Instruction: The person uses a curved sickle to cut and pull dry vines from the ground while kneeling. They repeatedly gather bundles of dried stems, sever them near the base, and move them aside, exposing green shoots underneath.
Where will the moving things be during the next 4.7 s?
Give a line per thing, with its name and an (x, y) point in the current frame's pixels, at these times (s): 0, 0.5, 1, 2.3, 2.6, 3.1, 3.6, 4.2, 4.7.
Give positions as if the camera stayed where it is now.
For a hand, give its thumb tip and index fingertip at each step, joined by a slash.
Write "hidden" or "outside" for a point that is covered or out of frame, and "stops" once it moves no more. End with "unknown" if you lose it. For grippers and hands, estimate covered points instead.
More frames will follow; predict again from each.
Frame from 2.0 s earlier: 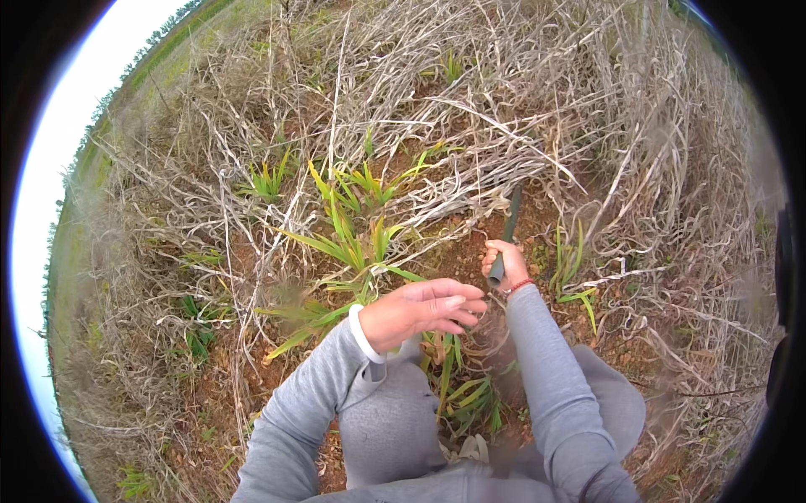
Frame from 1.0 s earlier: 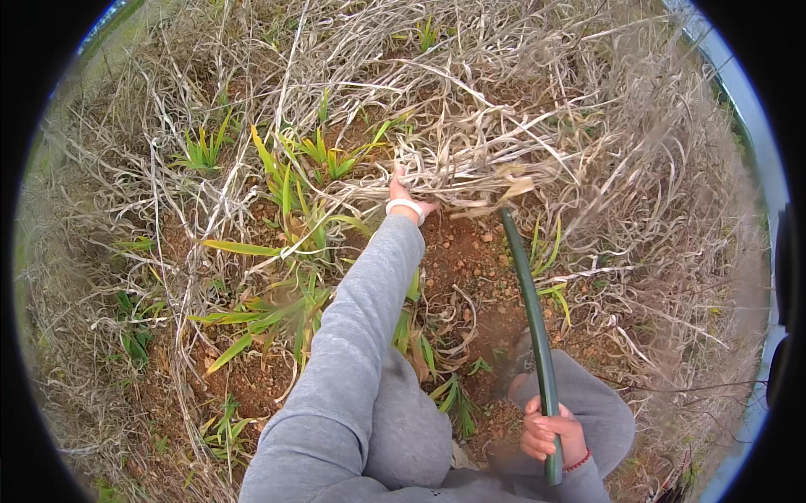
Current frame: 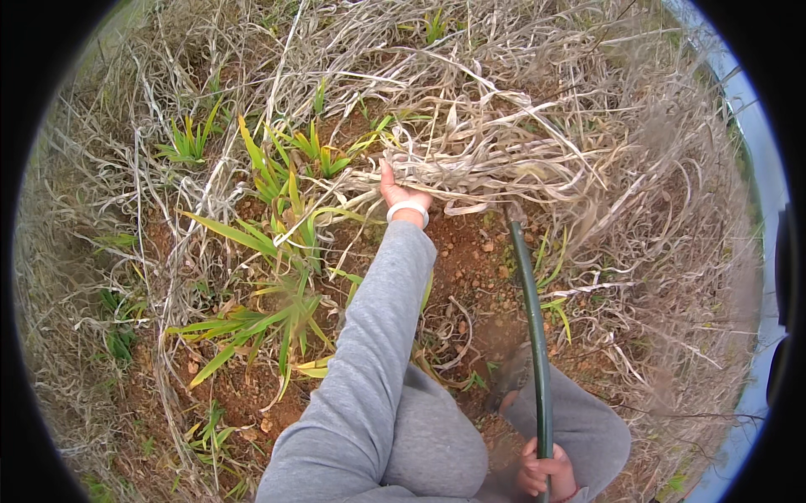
sickle with long green handle: (533, 314) (587, 323) (678, 293) (623, 215) (519, 232) (437, 252) (379, 268) (403, 279) (380, 242)
bundle of curly dried stems: (469, 174) (474, 157) (475, 165) (450, 260) (412, 300) (384, 321) (383, 327) (372, 328) (361, 325)
left hand: (378, 160)/(399, 148) (378, 152)/(398, 139) (385, 158)/(405, 145) (407, 240)/(413, 237) (365, 286)/(376, 284) (341, 294)/(351, 302) (352, 298)/(360, 303) (345, 304)/(358, 298) (340, 305)/(353, 298)
right hand: (530, 455)/(523, 451) (567, 457)/(566, 470) (593, 467)/(602, 454) (592, 439)/(600, 432) (543, 408)/(548, 393) (511, 402)/(514, 389) (501, 365)/(499, 351) (560, 352)/(557, 337) (513, 295)/(514, 284)

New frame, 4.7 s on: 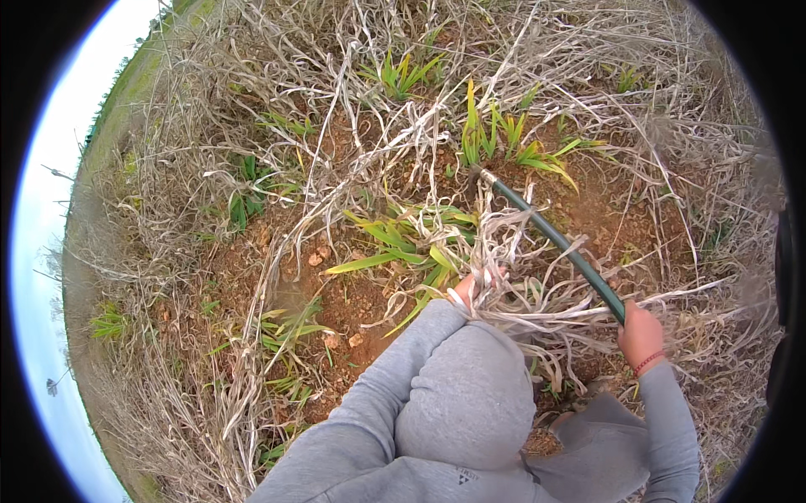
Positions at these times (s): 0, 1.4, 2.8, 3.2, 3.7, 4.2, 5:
sickle with long green handle: (550, 234) (661, 275) (472, 254) (574, 214) (712, 147) (627, 255) (632, 290)
bundle of curly dried stems: (519, 287) (546, 280) (369, 368) (292, 347) hidden (213, 418) hidden
left hand: (491, 269)/(501, 269) (534, 257)/(544, 264) (340, 378)/(357, 377) (262, 350)/(270, 361) unknown
right hand: (625, 324)/(630, 315) (677, 412)/(688, 406) (557, 328)/(570, 318) (636, 379)/(649, 379) (659, 373)/(669, 353) (607, 384)/(607, 361) (604, 369)/(604, 370)

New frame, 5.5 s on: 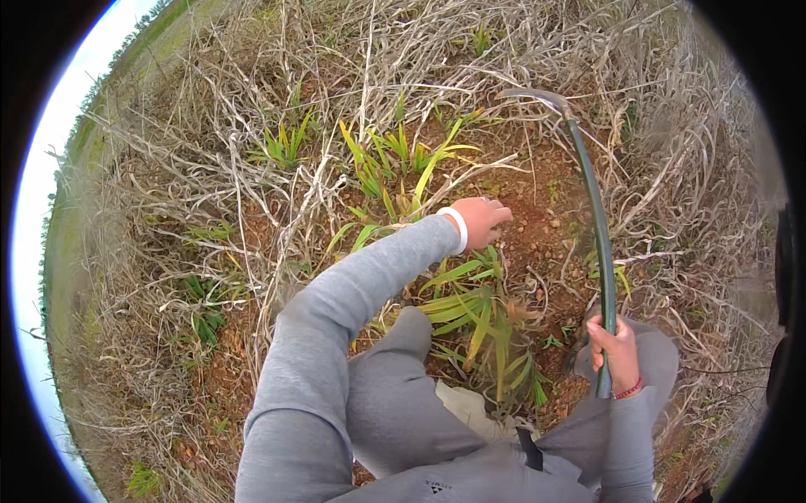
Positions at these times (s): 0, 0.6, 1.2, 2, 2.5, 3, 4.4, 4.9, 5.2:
sickle with long green handle: (600, 220) (522, 224) (484, 311) (428, 167) (418, 171) (399, 185) (395, 154) (393, 182) (414, 175)
left hand: (493, 235)/(505, 216) (357, 256)/(353, 252) (380, 267)/(381, 264) (319, 298)/(321, 290) (323, 309)/(327, 304) (336, 281)/(342, 274) (294, 241)/(295, 234) (302, 231)/(303, 223) (296, 199)/(293, 188)
right hand: (592, 323)/(594, 325) (538, 338)/(545, 335) (534, 420)/(541, 418) (441, 224)/(452, 225) (421, 237)/(429, 239) (411, 261)/(418, 260) (383, 191)/(390, 193) (409, 268)/(414, 267) (427, 249)/(431, 247)

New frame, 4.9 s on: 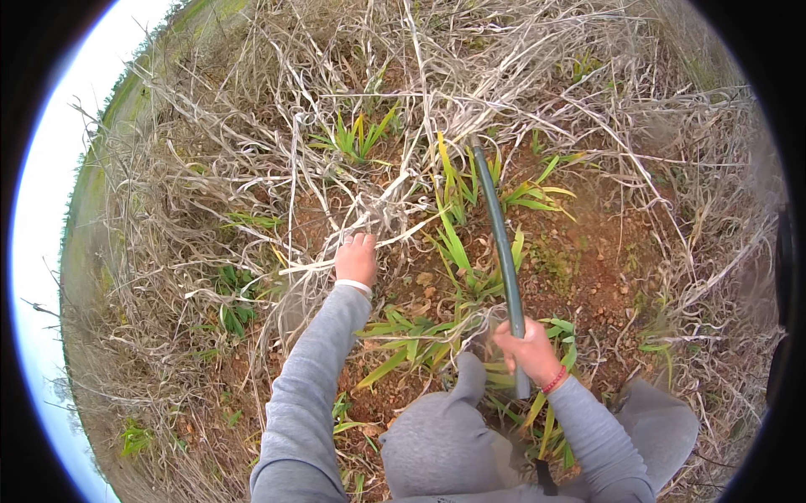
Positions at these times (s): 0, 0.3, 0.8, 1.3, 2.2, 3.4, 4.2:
sickle with long green handle: (499, 233) (519, 226) (490, 185) (481, 281) (498, 235) (457, 268) (505, 302)
bundle of long dried stalks: (397, 189) (397, 189) (397, 189) (440, 133) (381, 147) (399, 136) (376, 159)
left hand: (368, 249)/(370, 240) (365, 208)/(362, 194) (382, 260)/(390, 237) (451, 183)/(454, 176) (378, 193)/(371, 186) (390, 178)/(391, 165) (369, 207)/(364, 201)
right hand: (497, 337)/(502, 336) (516, 314)/(520, 312) (488, 246)/(490, 248) (494, 367)/(499, 362) (502, 340)/(506, 337) (481, 382)/(484, 372) (530, 408)/(534, 408)

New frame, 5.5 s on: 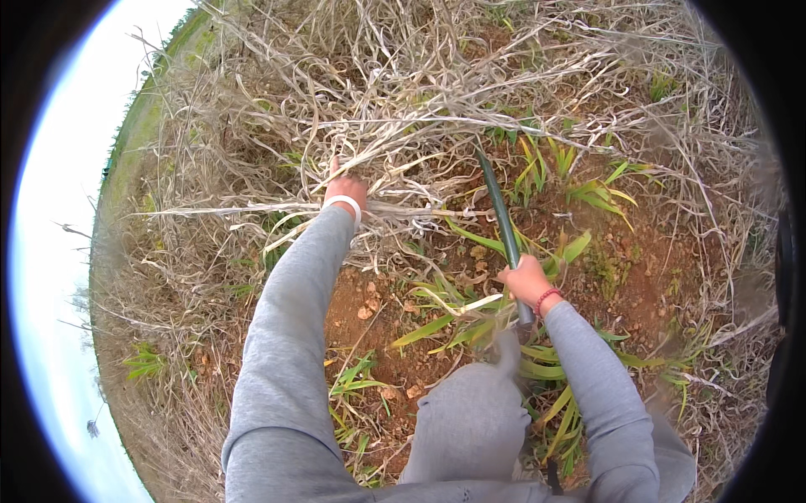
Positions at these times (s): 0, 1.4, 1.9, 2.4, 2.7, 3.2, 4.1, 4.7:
sickle with long green handle: (499, 211) (473, 270) (485, 266) (462, 281) (453, 295) (462, 313) (472, 306) (466, 301)
bundle of long dried stalks: (375, 148) (403, 131) (440, 131) (422, 163) (409, 199) (408, 209) (396, 209) (413, 196)
left hand: (362, 209)/(357, 190) (373, 196)/(384, 162) (401, 181)/(425, 155) (368, 224)/(368, 212) (359, 257)/(364, 243) (372, 287)/(370, 260) (361, 269)/(364, 239) (365, 248)/(380, 227)
right hand: (499, 271)/(506, 273) (508, 379)/(511, 373) (506, 377)/(511, 375) (511, 382)/(513, 373) (505, 382)/(506, 371) (515, 407)/(518, 399) (518, 389)/(521, 387) (511, 408)/(513, 395)

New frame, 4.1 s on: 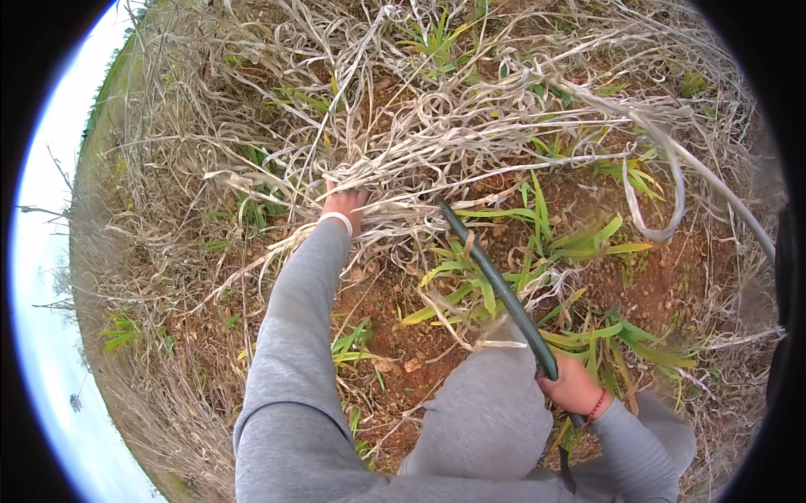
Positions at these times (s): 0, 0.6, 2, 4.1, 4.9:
sickle with long green handle: (494, 279) (485, 271) (537, 288) (505, 281) (608, 370)
bundle of long dried stalks: (403, 157) (423, 144) (446, 175) (391, 196) (268, 159)
left hand: (357, 225)/(363, 189) (363, 200)/(381, 176) (390, 244)/(390, 228) (348, 280)/(343, 257) (229, 273)/(226, 242)
right hand: (540, 377)/(543, 374) (531, 397)/(533, 383) (580, 392)/(584, 387) (538, 359)/(543, 357) (591, 456)/(599, 457)

